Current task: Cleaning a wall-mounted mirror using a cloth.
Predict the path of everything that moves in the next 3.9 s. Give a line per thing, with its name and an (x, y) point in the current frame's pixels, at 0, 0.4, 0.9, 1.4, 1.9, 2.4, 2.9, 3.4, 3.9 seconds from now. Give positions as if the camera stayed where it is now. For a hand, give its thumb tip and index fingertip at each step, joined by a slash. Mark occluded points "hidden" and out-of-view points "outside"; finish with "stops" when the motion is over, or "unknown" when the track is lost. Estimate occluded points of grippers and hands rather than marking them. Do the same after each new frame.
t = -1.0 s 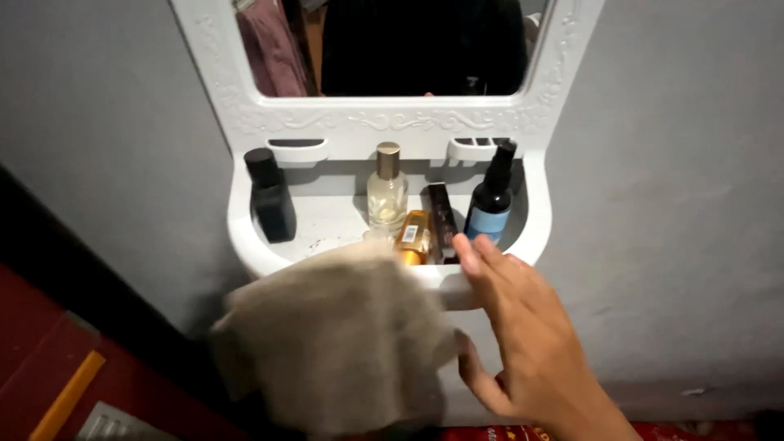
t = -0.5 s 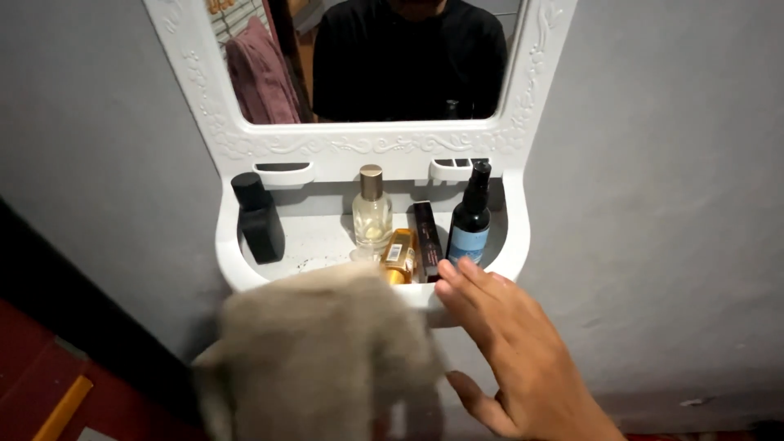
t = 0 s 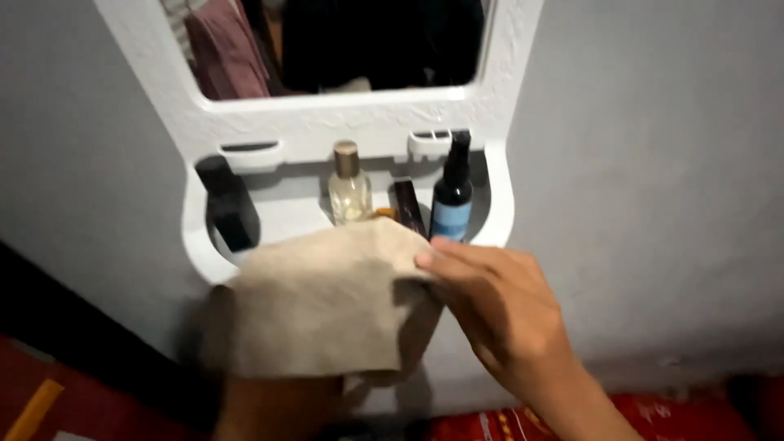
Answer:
beige cleaning cloth: (331, 300) (361, 307) (362, 285) (360, 293) (421, 304) (477, 282) (531, 260) (209, 145) hidden
right hand: (442, 289)/(432, 257) (418, 331)/(426, 293) (407, 318)/(386, 283) (377, 331)/(365, 293) (497, 311)/(473, 291) unknown

